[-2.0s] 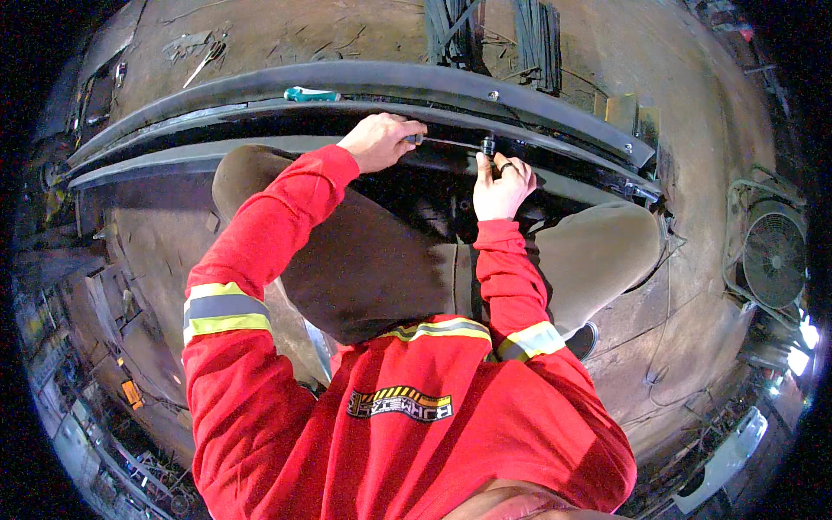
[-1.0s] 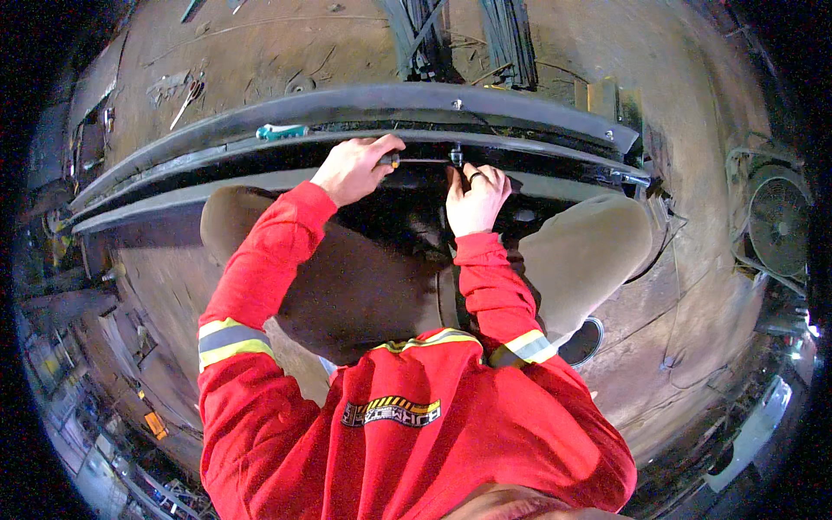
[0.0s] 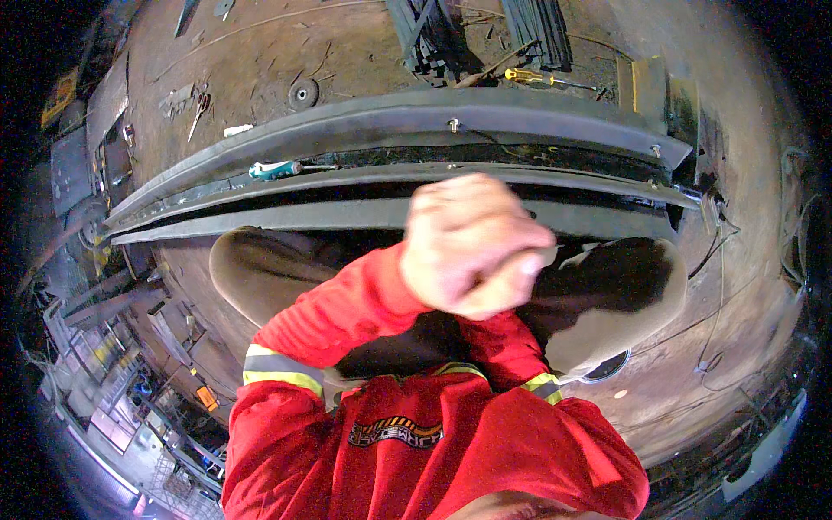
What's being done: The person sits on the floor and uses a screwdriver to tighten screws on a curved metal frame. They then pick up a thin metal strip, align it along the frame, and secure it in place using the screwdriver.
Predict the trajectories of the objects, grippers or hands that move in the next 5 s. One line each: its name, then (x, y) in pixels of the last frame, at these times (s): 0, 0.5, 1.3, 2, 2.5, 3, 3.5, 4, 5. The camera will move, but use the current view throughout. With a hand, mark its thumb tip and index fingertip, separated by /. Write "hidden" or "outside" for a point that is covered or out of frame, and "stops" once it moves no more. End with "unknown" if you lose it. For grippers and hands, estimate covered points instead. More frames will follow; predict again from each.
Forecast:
teal and white screwdriver: (282, 169) (282, 169) (282, 169) (282, 169) (282, 169) hidden hidden hidden (300, 125)
yellow and black screwdriver: hidden hidden (582, 261) (313, 179) (354, 185) (347, 179) (340, 173) stops
small black socket tool: (455, 192) (451, 198) (470, 194) (409, 233) (439, 218) (360, 192) (364, 177) stops
left hand: (532, 257)/(537, 237) (597, 262)/(590, 237) (569, 271)/(607, 267) (335, 216)/(329, 204) (334, 195)/(334, 184) (296, 151)/(286, 149) (305, 151)/(291, 144) (314, 142)/(306, 134) (313, 134)/(305, 88)
right hand: (442, 214)/(460, 208) (434, 215)/(453, 203) (448, 207)/(471, 207) (406, 236)/(416, 224) (427, 220)/(439, 208) (361, 202)/(362, 176) (477, 221)/(483, 162) (518, 185)/(475, 133) (477, 197)/(471, 180)

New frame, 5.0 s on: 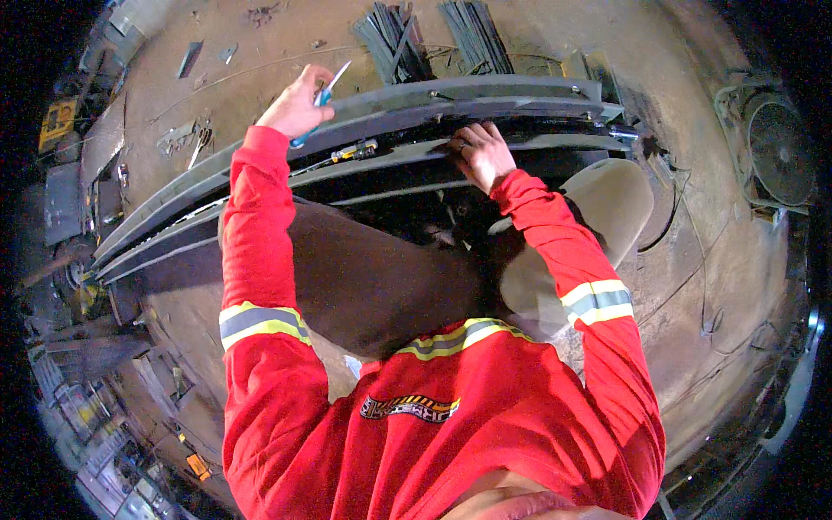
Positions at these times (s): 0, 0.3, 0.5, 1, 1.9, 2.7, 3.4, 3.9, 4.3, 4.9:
teal and white screwdriver: (321, 101) (340, 108) (340, 88) (342, 72) (371, 78) (415, 98) (419, 96) (428, 96) (433, 97) (444, 102)
left hand: (329, 111)/(324, 80) (329, 121)/(332, 99) (329, 97)/(329, 72) (332, 68)/(324, 46) (357, 69)/(353, 53) (409, 83)/(398, 66) (410, 80)/(401, 64) (420, 83)/(412, 61) (431, 88)/(425, 64) (448, 99)/(438, 72)

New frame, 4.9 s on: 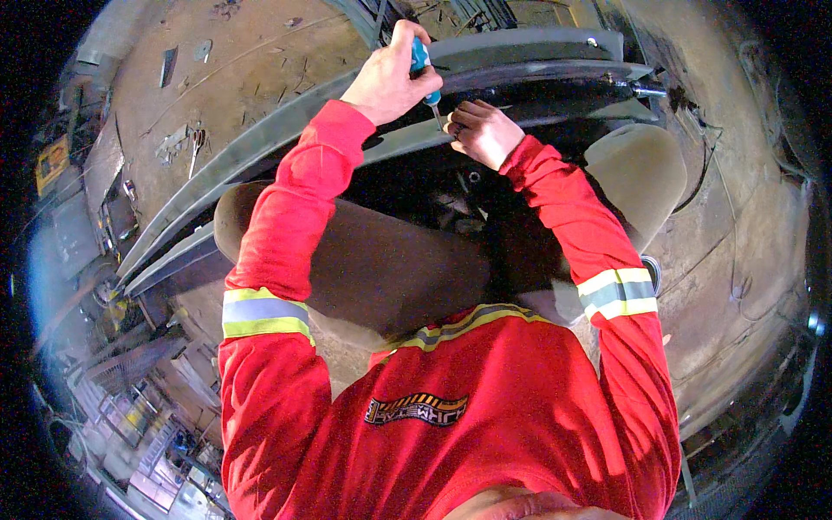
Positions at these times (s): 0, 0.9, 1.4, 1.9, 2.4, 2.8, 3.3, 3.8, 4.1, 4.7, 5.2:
teal and white screwdriver: (428, 82) (439, 97) (416, 74) (421, 75) (417, 72) (418, 64) (376, 45) (330, 7) (479, 25) (557, 55) (545, 25)
left hand: (437, 72)/(419, 41) (448, 76)/(421, 46) (439, 87)/(388, 43) (438, 102)/(406, 64) (435, 96)/(398, 60) (436, 88)/(399, 53) (391, 50)/(346, 24) outside (498, 15)/outside (559, 51)/(535, 14) (552, 23)/outside
right hand: (455, 146)/(452, 131) (453, 129)/(450, 115) (465, 121)/(459, 99) (440, 149)/(447, 147) (434, 143)/(443, 143) (438, 139)/(449, 137) (432, 142)/(439, 141) (452, 139)/(444, 137) (575, 113)/(575, 116) (604, 97)/(599, 111) (632, 107)/(630, 124)

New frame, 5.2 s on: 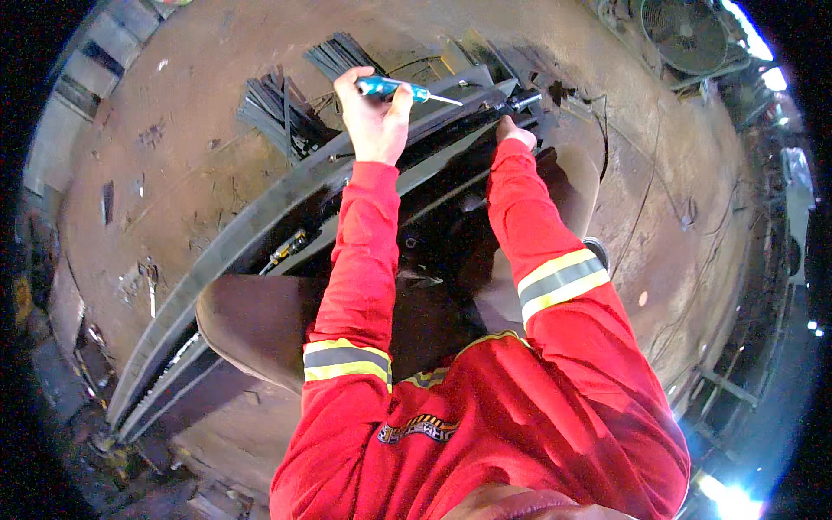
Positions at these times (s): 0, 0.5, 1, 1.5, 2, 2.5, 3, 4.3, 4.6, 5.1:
teal and white screwdriver: (402, 91) (410, 83) (362, 81) (359, 78) (371, 80) (448, 84) (455, 86) (454, 87) (467, 84) (459, 88)
left hand: (406, 87)/(370, 72) (418, 74)/(380, 61) (369, 74)/(330, 68) (363, 70)/(326, 67) (374, 73)/(339, 65) (454, 81)/(427, 60) (454, 75)/(436, 55) (458, 78)/(437, 56) (474, 82)/(454, 55) (463, 79)/(442, 54)
right hand: (502, 119)/(508, 134) (540, 125)/(540, 123) (516, 118)/(519, 130) (518, 119)/(528, 136) (517, 116)/(526, 131) (502, 118)/(505, 133) (490, 134)/(483, 142) (484, 135)/(478, 134) stops

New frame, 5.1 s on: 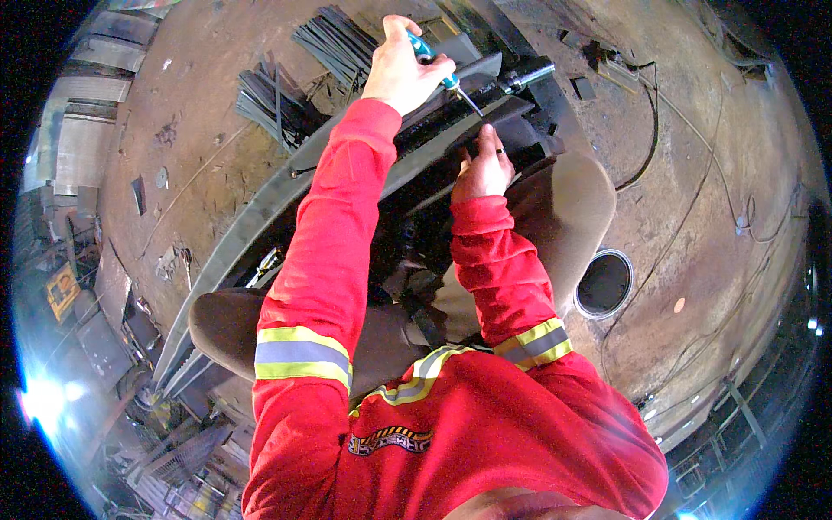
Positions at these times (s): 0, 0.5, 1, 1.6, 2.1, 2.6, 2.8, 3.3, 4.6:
teal and white screwdriver: (442, 71) (447, 67) (441, 67) (449, 68) (453, 72) (459, 75) (458, 79) (473, 81) (468, 64)
left hand: (447, 59)/(412, 30) (452, 44)/(416, 24) (442, 47)/(406, 32) (455, 54)/(417, 28) (461, 59)/(422, 32) (467, 61)/(423, 32) (463, 59)/(412, 33) (483, 73)/(455, 39) (461, 98)/(471, 92)
right hand: (487, 127)/(482, 123) (487, 127)/(481, 122) (484, 126)/(483, 123) (485, 126)/(482, 122) (489, 125)/(484, 119) (489, 126)/(492, 122) (487, 124)/(490, 119) (488, 123)/(491, 117) (456, 113)/(455, 115)

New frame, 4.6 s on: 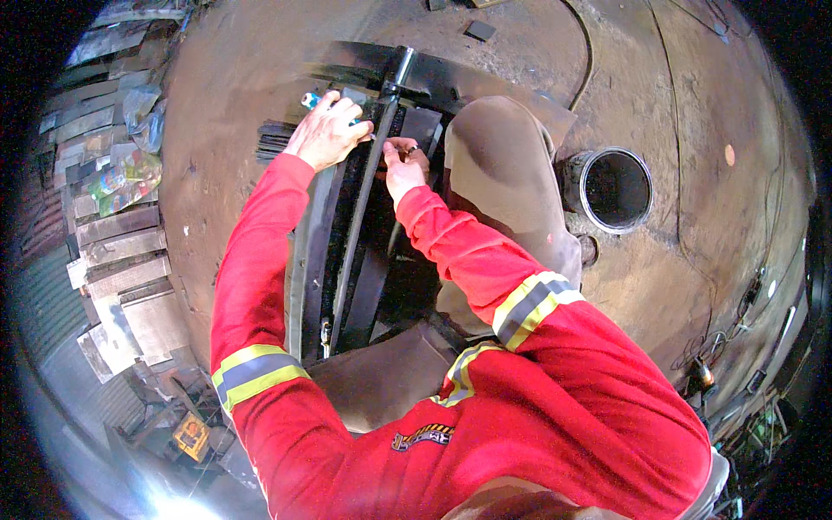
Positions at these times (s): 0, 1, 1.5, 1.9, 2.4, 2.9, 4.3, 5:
teal and white screwdriver: (341, 114) (229, 222) (288, 295) (327, 335) hidden hidden hidden hidden
left hand: (364, 137)/(367, 127) (243, 208)/(235, 203) (317, 297)/(308, 297) (335, 303)/(325, 302) (341, 311)/(331, 311) (339, 313)/(333, 311) (301, 150)/(302, 151) (299, 142)/(299, 151)
right hand: (384, 144)/(385, 145) (350, 169)/(375, 138) (362, 157)/(369, 133) (432, 126)/(430, 142) (437, 132)/(417, 136) (425, 147)/(411, 154) (336, 257)/(334, 251) (325, 262)/(313, 250)

